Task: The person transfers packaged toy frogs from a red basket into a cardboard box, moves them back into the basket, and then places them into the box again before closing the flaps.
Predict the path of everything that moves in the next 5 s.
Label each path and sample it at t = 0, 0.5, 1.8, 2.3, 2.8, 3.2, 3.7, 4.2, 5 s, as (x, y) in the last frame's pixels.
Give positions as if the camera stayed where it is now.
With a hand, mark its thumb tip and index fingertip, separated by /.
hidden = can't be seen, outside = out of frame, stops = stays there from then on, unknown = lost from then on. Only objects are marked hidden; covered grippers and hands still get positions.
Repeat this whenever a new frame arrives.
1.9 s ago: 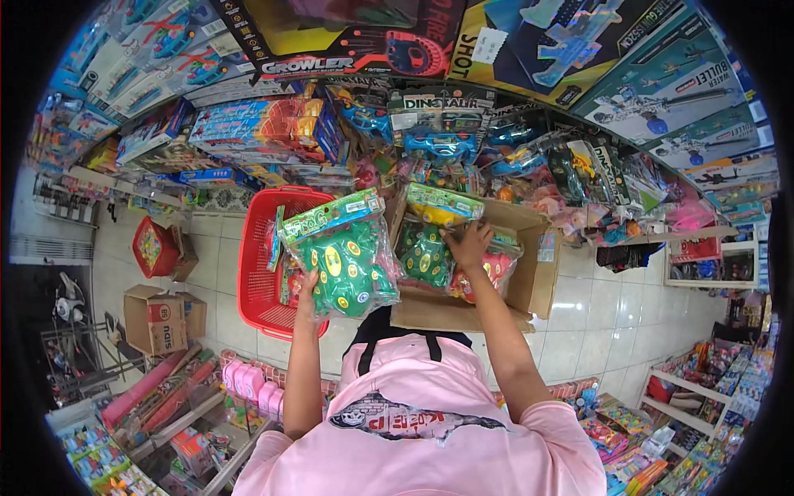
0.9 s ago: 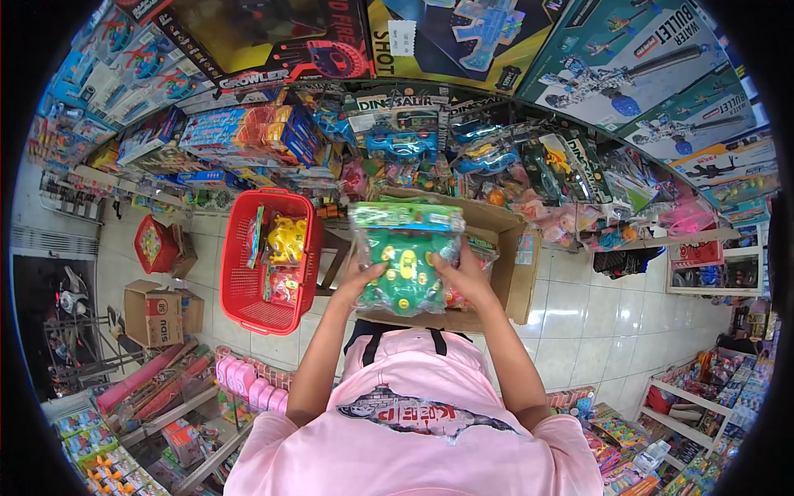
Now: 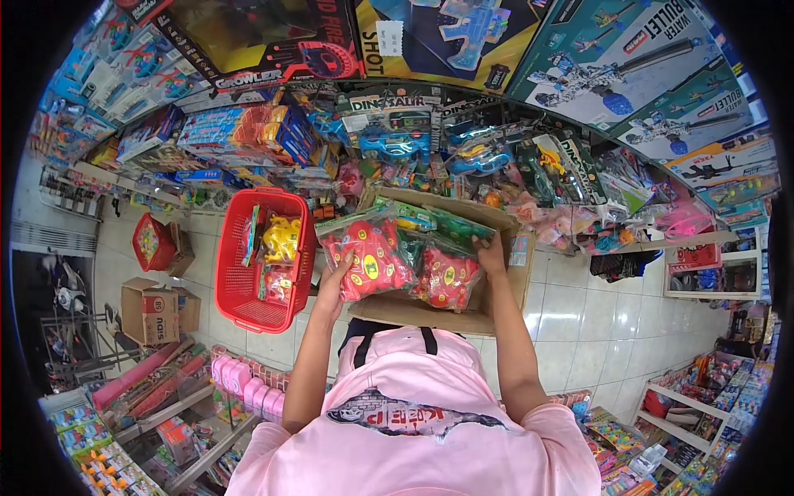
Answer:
red toy frog packet: (370, 254) (375, 253) (396, 246) (388, 253) stops
left hand: (348, 256)/(352, 248) (358, 259)/(364, 251) (377, 266)/(367, 241) (317, 343)/(317, 340) (330, 412)/(329, 412) (319, 417)/(322, 420) (271, 380)/(276, 384) (248, 344)/(251, 347) (232, 259)/(245, 253)
right hand: (475, 233)/(487, 222) (489, 222)/(495, 223) (406, 264)/(428, 245) (345, 338)/(338, 337) (356, 357)/(356, 348) (399, 362)/(405, 363) (335, 318)/(340, 318) (340, 318)/(343, 318) (242, 259)/(247, 255)

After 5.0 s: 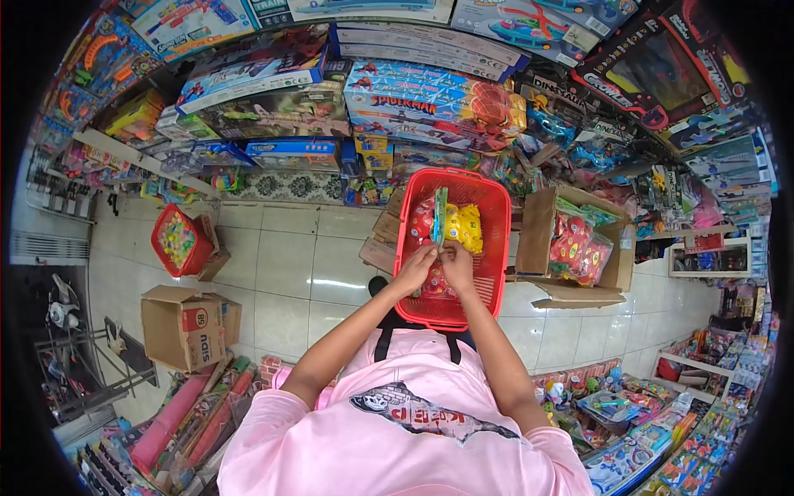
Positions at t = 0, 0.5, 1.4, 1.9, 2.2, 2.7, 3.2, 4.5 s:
red toy frog packet: (429, 221) (427, 227) (381, 250) (375, 257) (374, 255) (411, 267) (451, 348) (513, 420)
yellow toy frog packet: (463, 227) (463, 227) (456, 224) (453, 219) (460, 232) (449, 245) (451, 309) (534, 370)
left hand: (433, 250)/(436, 243) (424, 241)/(439, 232) (362, 247)/(361, 238) (360, 257)/(357, 249) (362, 258)/(357, 248) (417, 276)/(401, 265) (443, 343)/(423, 333) (523, 443)/(501, 440)
right hand: (442, 250)/(443, 245) (445, 245)/(448, 234) (446, 237)/(457, 213) (459, 238)/(465, 220) (468, 229)/(468, 223) (470, 260)/(474, 245) (505, 317)/(496, 292) (576, 387)/(566, 382)

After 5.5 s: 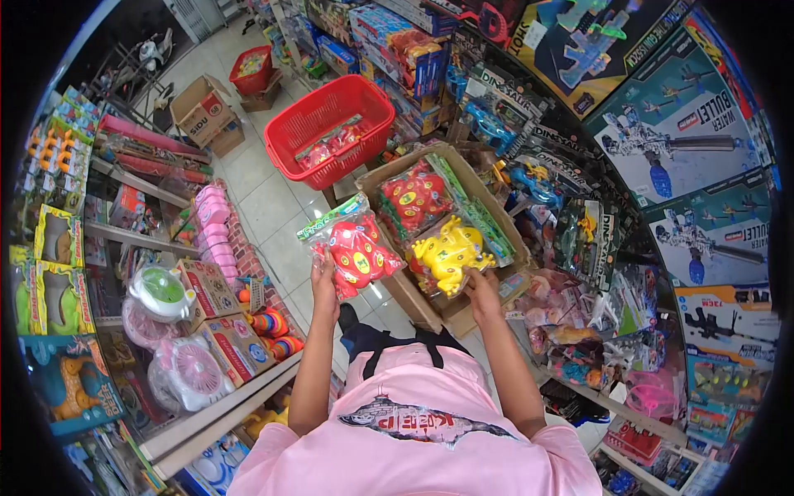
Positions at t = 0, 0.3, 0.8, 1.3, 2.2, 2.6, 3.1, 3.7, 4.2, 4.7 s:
red toy frog packet: (354, 249) (373, 265) (430, 276) (525, 218) (488, 230) (492, 233) stops
left hand: (328, 254)/(327, 244) (354, 273)/(351, 264) (412, 276)/(406, 265) (449, 276)/(436, 256) (446, 282)/(434, 258) (441, 281)/(432, 261) (374, 305)/(372, 299) (323, 396)/(322, 388) (293, 357)/(297, 362) (254, 302)/(260, 305)
right hand: (465, 266)/(469, 258) (450, 269)/(452, 267) (489, 263)/(472, 268) (540, 241)/(543, 234) (500, 256)/(505, 250) (510, 254)/(515, 243) (398, 294)/(394, 287) (420, 326)/(424, 325) (391, 320)/(397, 325) (330, 233)/(335, 236)

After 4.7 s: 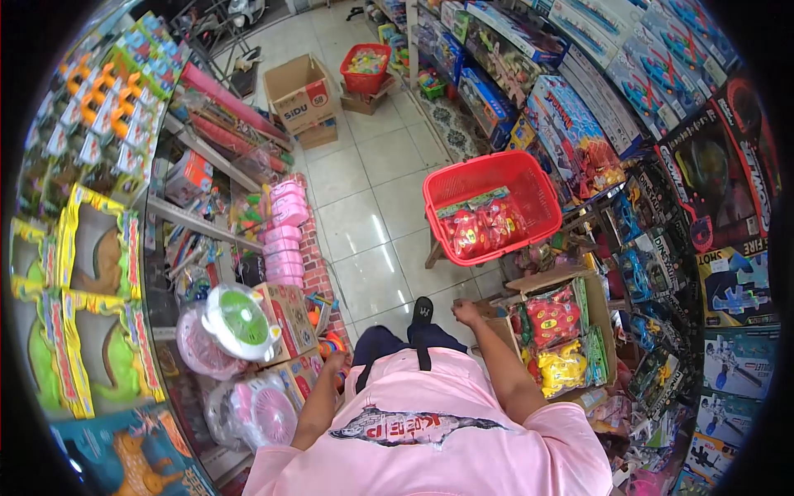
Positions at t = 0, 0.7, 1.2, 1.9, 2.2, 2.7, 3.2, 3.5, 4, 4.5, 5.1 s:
red toy frog packet: (465, 231) (465, 231) (465, 231) (471, 227) (475, 226) (471, 230) (487, 192) (482, 180) (483, 139) (455, 137) (465, 146)
red toy frog packet: (500, 221) (500, 221) (500, 221) (500, 221) (500, 221) (500, 221) (500, 221) (500, 221) (500, 221) (493, 207) (479, 216)
left hand: (347, 351)/(352, 355) (344, 247)/(342, 252) (401, 166)/(402, 171) (470, 217)/(466, 213) (461, 222)/(461, 217) (461, 220)/(460, 217) (481, 181)/(494, 177) (489, 164)/(501, 162) (473, 146)/(480, 149) (440, 126)/(446, 132) (450, 132)/(458, 138)
right hand: (452, 306)/(454, 310) (454, 306)/(452, 310) (488, 272)/(491, 274) (464, 234)/(472, 246) (472, 227)/(489, 237) (459, 227)/(484, 244) (470, 194)/(488, 222) (464, 191)/(475, 200) (444, 150)/(481, 141) (493, 210)/(521, 210) (462, 226)/(496, 224)

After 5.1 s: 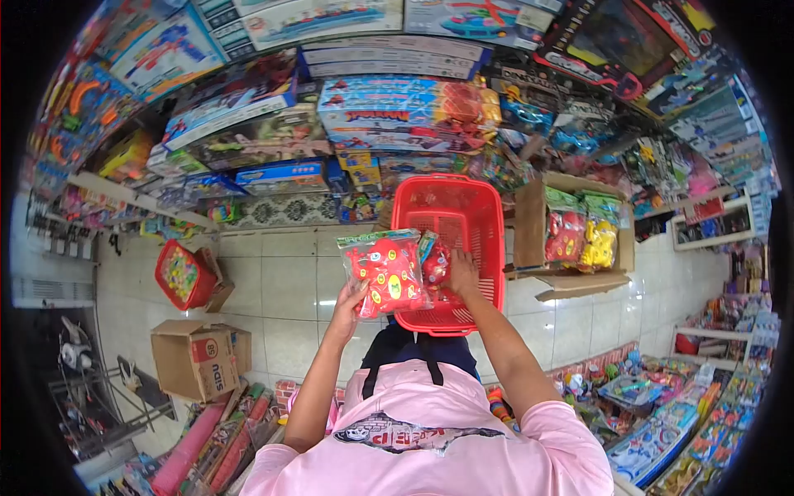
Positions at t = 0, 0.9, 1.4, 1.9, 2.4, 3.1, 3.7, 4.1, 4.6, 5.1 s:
red toy frog packet: (386, 273) (524, 288) (573, 326) (573, 282) (570, 224) (584, 208) (581, 197) (575, 196) (583, 199) (572, 198)
red toy frog packet: (434, 262) (572, 325) (602, 343) (609, 311) (606, 254) (607, 212) (603, 205) stops
left hand: (365, 286)/(365, 270) (511, 309)/(509, 286) (577, 341)/(571, 325) (579, 293)/(574, 279) (581, 221)/(568, 210) (600, 216)/(593, 191) (600, 213)/(590, 187) (599, 205)/(579, 184) (608, 217)/(597, 191) (600, 219)/(589, 193)
right hand: (443, 288)/(455, 251) (598, 332)/(583, 317) (625, 359)/(616, 344) (629, 320)/(624, 313) (620, 257)/(628, 255) (619, 224)/(626, 204) (613, 217)/(622, 197) (613, 212)/(618, 195) (613, 227)/(623, 201) (609, 216)/(614, 200)

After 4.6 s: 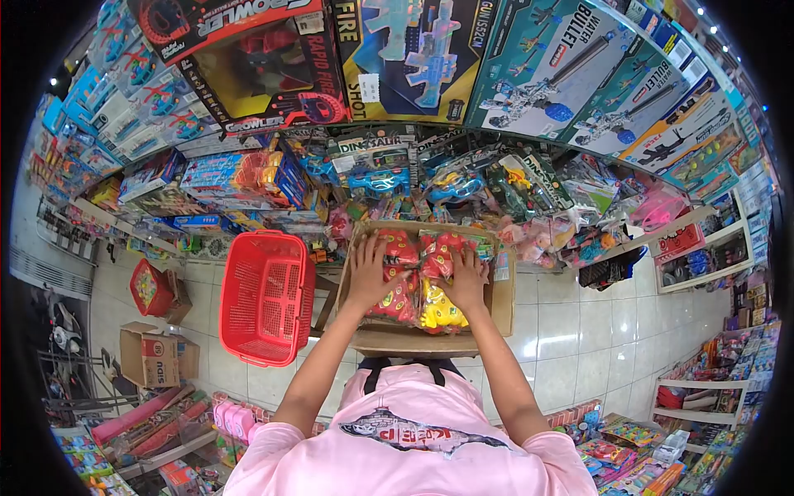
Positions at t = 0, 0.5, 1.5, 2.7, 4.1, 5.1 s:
left hand: (404, 270)/(385, 238) (406, 272)/(388, 242) (349, 343)/(338, 328) (352, 316)/(353, 321) (350, 295)/(333, 286) (349, 287)/(336, 286)
right hand: (435, 281)/(456, 248) (435, 268)/(441, 247) (490, 342)/(503, 342) (493, 323)/(493, 315) (511, 311)/(492, 309) (473, 311)/(482, 299)

